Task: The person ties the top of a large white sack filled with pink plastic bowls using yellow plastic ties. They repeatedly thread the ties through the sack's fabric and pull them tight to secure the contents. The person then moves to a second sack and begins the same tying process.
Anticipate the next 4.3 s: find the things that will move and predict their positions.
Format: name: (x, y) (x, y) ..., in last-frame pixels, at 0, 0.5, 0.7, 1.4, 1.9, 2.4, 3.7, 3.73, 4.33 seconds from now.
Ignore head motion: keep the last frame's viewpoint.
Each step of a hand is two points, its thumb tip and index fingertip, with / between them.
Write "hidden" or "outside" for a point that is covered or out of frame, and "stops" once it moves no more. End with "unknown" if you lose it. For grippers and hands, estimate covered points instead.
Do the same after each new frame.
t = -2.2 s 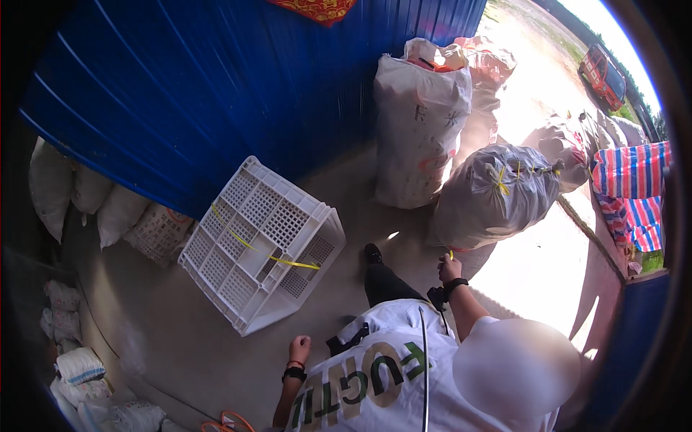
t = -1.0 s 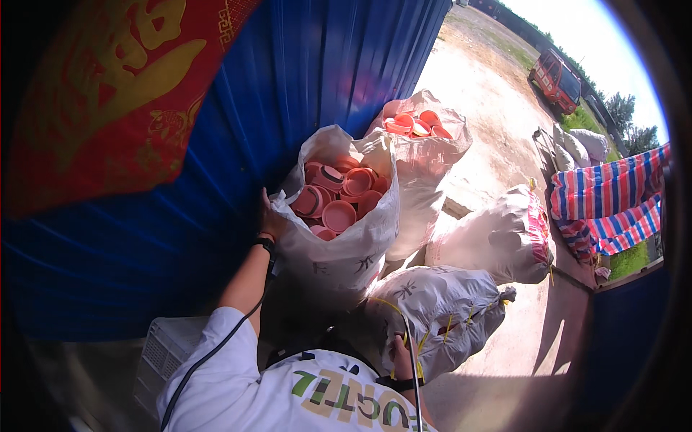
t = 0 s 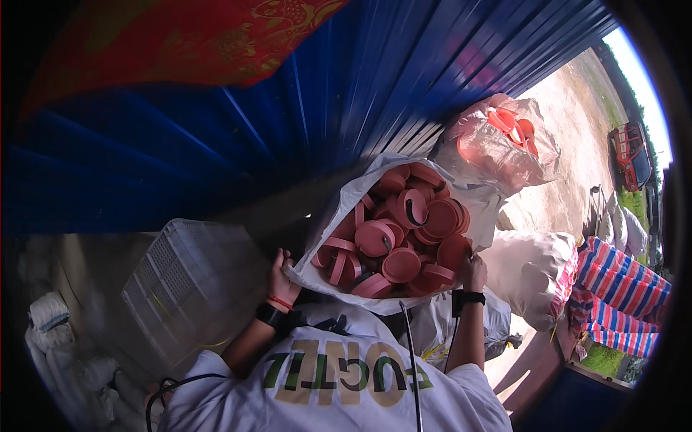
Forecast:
large white woven sack of pink bowls: (395, 238) (396, 232) (387, 231) (310, 218) (322, 212) (310, 244) (325, 218) (324, 218) (318, 221)
yellow plastic tie: hidden hidden hidden hidden hidden (410, 293) (405, 297) (404, 297) (362, 306)
left hand: (278, 248)/(287, 255) (284, 240)/(287, 249) (272, 225)/(275, 233) (197, 193)/(204, 202) (216, 201)/(229, 212) (187, 230)/(191, 237) (290, 265)/(268, 249) (288, 275)/(269, 258) (230, 346)/(240, 356)
right hand: (466, 249)/(469, 258) (459, 265)/(460, 284) (461, 284)/(453, 301) (384, 285)/(391, 307) (394, 202)/(408, 211) (417, 251)/(415, 267) (420, 219)/(416, 226) (417, 219)/(413, 226) (411, 222)/(409, 223)

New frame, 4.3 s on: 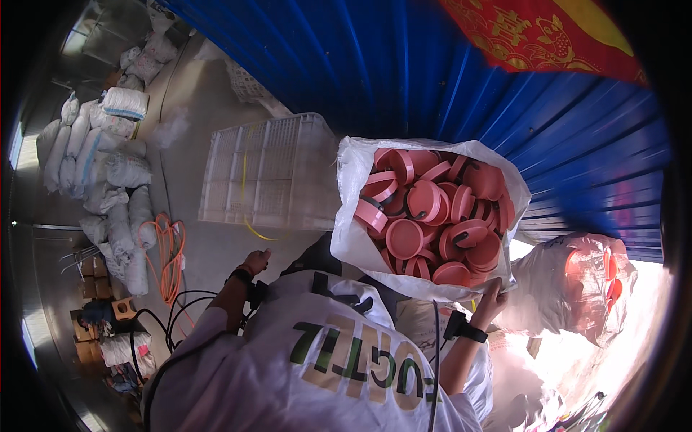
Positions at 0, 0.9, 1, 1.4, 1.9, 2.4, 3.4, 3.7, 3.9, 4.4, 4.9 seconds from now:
large white woven sack of pink bowls: (430, 216) (443, 223) (443, 222) (448, 220) (441, 219) stops
white plastic crate: (268, 175) (259, 171) (259, 171) (261, 166) (255, 159) (248, 157) (255, 139) stops
yellow plastic tie: (405, 310) (354, 278) (353, 279) (370, 278) (354, 280) (349, 284) (297, 228) (292, 204) (277, 202) (311, 282) (349, 296)
left hand: (269, 247)/(267, 260) (262, 217)/(257, 209) (261, 215)/(257, 209) (264, 207)/(260, 203) (245, 216)/(240, 207) (238, 207)/(243, 207) (192, 231)/(194, 232) (199, 201)/(202, 203) (211, 184)/(215, 187) (253, 209)/(257, 207) (342, 223)/(330, 217)
right hand: (498, 279)/(495, 279) (419, 277)/(414, 281) (417, 276)/(414, 281) (413, 273)/(419, 280) (420, 273)/(421, 290) (338, 284)/(343, 287) (303, 230)/(308, 229) (282, 206)/(288, 209) (275, 207)/(277, 209) (307, 303)/(312, 299) (398, 298)/(390, 308)

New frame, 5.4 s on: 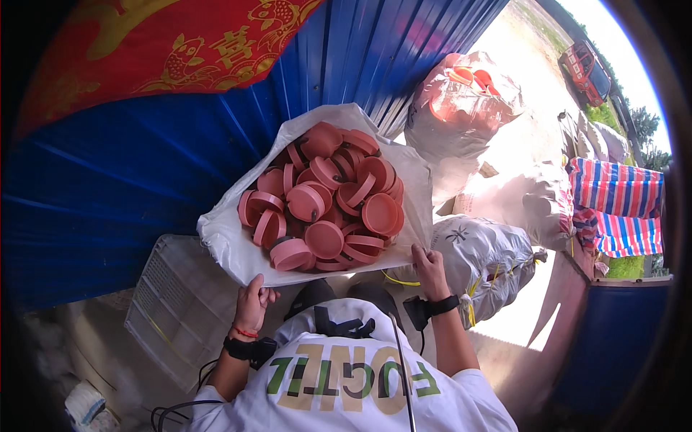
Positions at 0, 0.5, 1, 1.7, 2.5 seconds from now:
yellow plastic tie: (401, 282) (447, 205) hidden hidden (453, 136)
left hand: (260, 274)/(263, 294) (326, 226)/(326, 233) (388, 232)/(386, 202) (419, 220)/(413, 208) (386, 188)/(387, 187)
right hand: (414, 242)/(412, 261) (476, 190)/(466, 203) (434, 185)/(428, 175) (439, 175)/(434, 163) (468, 144)/(449, 136)

